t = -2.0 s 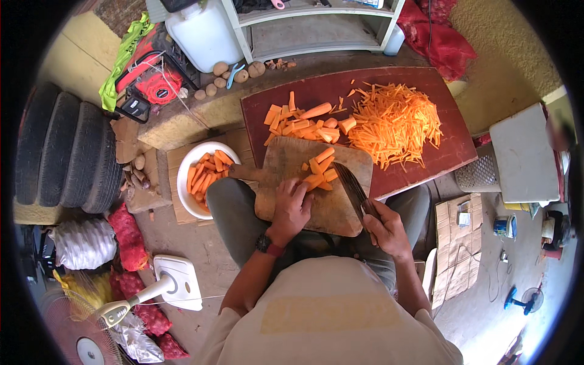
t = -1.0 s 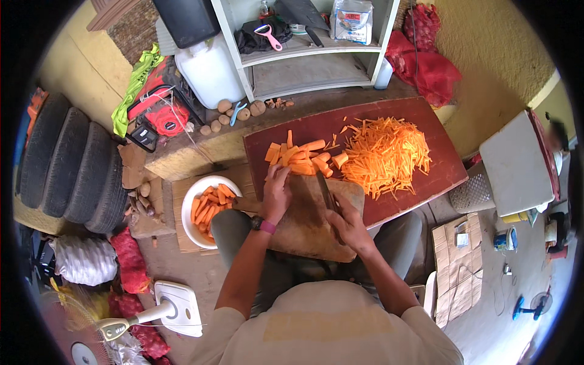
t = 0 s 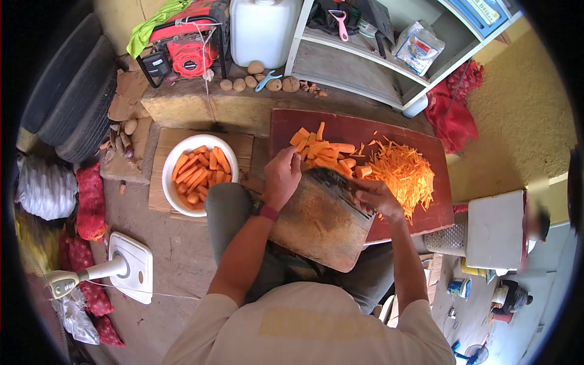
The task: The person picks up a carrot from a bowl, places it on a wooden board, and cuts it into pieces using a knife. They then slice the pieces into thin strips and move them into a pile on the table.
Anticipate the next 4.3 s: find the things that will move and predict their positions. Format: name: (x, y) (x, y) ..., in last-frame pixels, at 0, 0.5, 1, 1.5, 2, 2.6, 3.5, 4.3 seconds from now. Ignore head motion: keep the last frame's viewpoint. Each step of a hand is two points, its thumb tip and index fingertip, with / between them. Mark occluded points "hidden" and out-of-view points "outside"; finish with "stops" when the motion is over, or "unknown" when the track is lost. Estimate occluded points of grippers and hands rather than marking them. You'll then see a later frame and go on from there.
kitchen knife with striped blade: (339, 187) (349, 191) (335, 216) (329, 208) (324, 206) (323, 205) (332, 209) (332, 209)
left hand: (299, 156)/(298, 150) (302, 163)/(301, 155) (304, 164)/(302, 162) (304, 164)/(302, 161) (299, 164)/(298, 159) (299, 162)/(296, 157) (302, 148)/(292, 151) (276, 140)/(272, 139)
right hand: (354, 193)/(348, 182) (351, 211)/(349, 192) (348, 234)/(345, 224) (331, 226)/(342, 217) (327, 225)/(338, 216) (327, 225)/(338, 211) (288, 266)/(277, 248) (246, 306)/(217, 286)

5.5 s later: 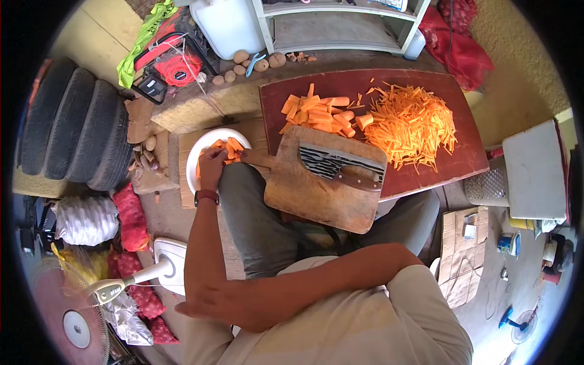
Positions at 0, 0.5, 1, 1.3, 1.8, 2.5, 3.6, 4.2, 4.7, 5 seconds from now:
thick peeled carrot: hidden hidden hidden hidden hidden hidden hidden (224, 152) (207, 130) (263, 112)
left hand: (226, 149)/(226, 150) (222, 151)/(220, 151) (224, 149)/(222, 150) (223, 151)/(221, 151) (230, 151)/(228, 152) (232, 151)/(232, 156) (239, 159)/(235, 156) (237, 157)/(233, 154) (201, 140)/(204, 137) (260, 118)/(258, 112)
right hand: (231, 314)/(176, 307) (231, 293)/(185, 275) (232, 302)/(180, 290) (230, 280)/(198, 267) (206, 271)/(180, 256) (241, 246)/(219, 233) (409, 232)/(413, 243) (411, 224)/(411, 235) (401, 220)/(398, 231) (399, 220)/(393, 226)

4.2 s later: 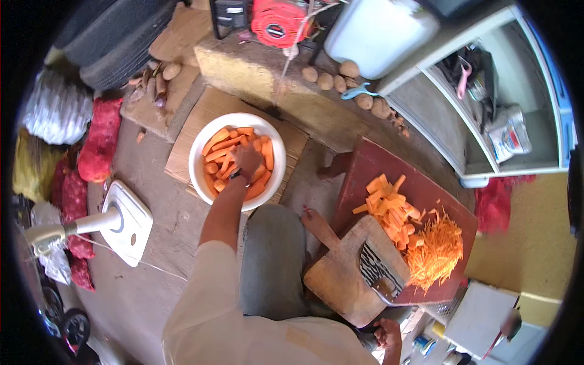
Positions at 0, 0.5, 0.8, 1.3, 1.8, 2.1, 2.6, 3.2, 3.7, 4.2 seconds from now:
thick peeled carrot: (245, 141) (272, 138) (356, 178) (365, 180) (366, 178) (369, 179) (413, 183) (414, 200) stops
left hand: (254, 155)/(251, 148) (252, 141)/(254, 135) (342, 176)/(341, 163) (345, 189)/(340, 167) (345, 177)/(343, 162) (354, 186)/(353, 166) (399, 177)/(403, 169) (298, 191)/(306, 181) (237, 263)/(242, 253) (225, 187)/(221, 176)
right hand: (383, 317)/(377, 324) (379, 313)/(370, 317) (378, 313)/(369, 313) (378, 316)/(370, 312) (377, 315)/(371, 312) (378, 316)/(371, 312) (377, 316)/(370, 312) (379, 313)/(377, 309) (402, 309)/(406, 304) (406, 310)/(404, 308)

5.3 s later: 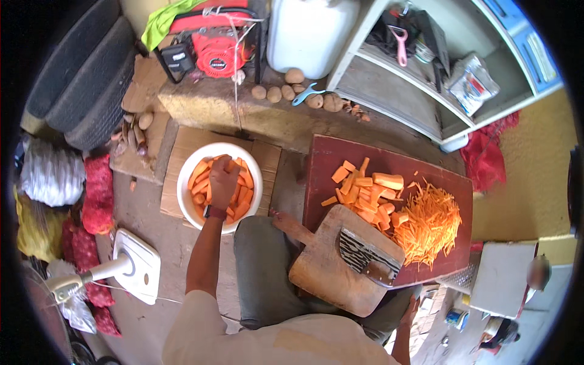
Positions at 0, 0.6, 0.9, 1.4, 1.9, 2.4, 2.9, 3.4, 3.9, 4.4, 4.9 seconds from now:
kitchen knife with striped blade: (366, 257) (366, 257) (366, 257) (366, 257) (366, 257) (366, 257) (361, 269) (372, 279) stops
short peeled carrot: (229, 166) (332, 173) (333, 173) (332, 172) (339, 180) stops
flat carrot slices: hidden hidden hidden hidden hidden hidden (348, 183) (331, 231) (332, 259) (347, 258) (346, 260)
left hand: (236, 165)/(230, 157) (328, 179)/(320, 168) (324, 173)/(315, 157) (317, 173)/(309, 154) (256, 230)/(246, 211) (330, 245)/(326, 232) (352, 199)/(352, 192) (332, 234)/(331, 223) (328, 268)/(333, 254) (342, 270)/(349, 263) (349, 271)/(347, 265)
right hand: (414, 295)/(414, 289) (405, 291)/(411, 287) (404, 291)/(409, 287) (404, 290)/(410, 286) (402, 291)/(411, 286) (360, 283)/(369, 266) (352, 290)/(360, 278) (365, 295)/(371, 286) (369, 295)/(374, 279) (367, 298)/(372, 282) (368, 299)/(372, 283)

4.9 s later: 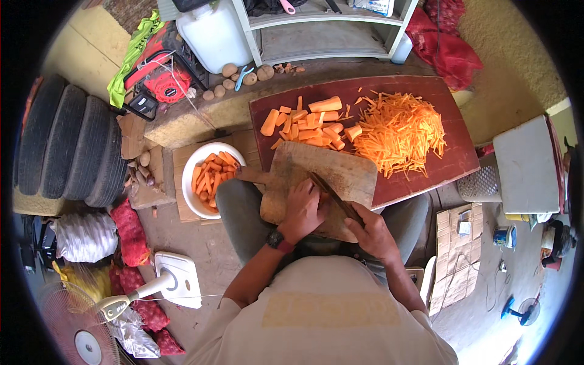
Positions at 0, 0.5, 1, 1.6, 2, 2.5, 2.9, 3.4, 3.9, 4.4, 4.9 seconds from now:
kitchen knife with striped blade: (336, 197) (335, 197) (335, 198) (334, 195) (336, 198) (331, 199) (329, 200) (322, 195) (323, 200) (320, 195) (320, 196)
left hand: (326, 200)/(320, 194) (318, 200)/(316, 189) (316, 200)/(312, 187) (308, 202)/(311, 183) (304, 191)/(304, 179) (313, 203)/(316, 189) (314, 206)/(318, 191) (310, 208)/(315, 191) stops
right hand: (348, 219)/(348, 203) (345, 221)/(346, 206) (344, 221)/(344, 207) (345, 221)/(346, 204) (348, 223)/(348, 206) (344, 225)/(346, 204) (342, 227)/(343, 204) (335, 218)/(336, 197) (332, 221)/(332, 200) (329, 216)/(330, 193) (327, 215)/(328, 192)

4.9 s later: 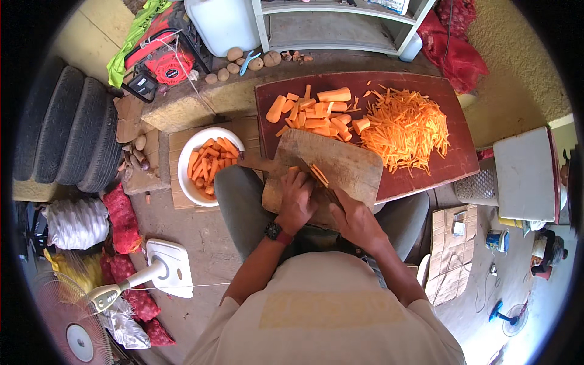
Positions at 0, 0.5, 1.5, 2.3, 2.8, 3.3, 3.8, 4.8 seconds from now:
kitchen knife with striped blade: (325, 187) (322, 185) (340, 175) (338, 180) stops
left hand: (312, 195)/(315, 181) (312, 194)/(315, 179) (267, 145)/(278, 149) (257, 122)/(267, 125) (295, 127)/(300, 131) (295, 148)/(291, 149) (296, 167)/(291, 160) (270, 144)/(269, 142)
right hand: (331, 207)/(333, 183) (330, 204)/(332, 183) (354, 197)/(354, 177) (278, 228)/(279, 219) (280, 222)/(279, 211) (312, 216)/(312, 202) (353, 202)/(356, 191) (274, 230)/(269, 223)

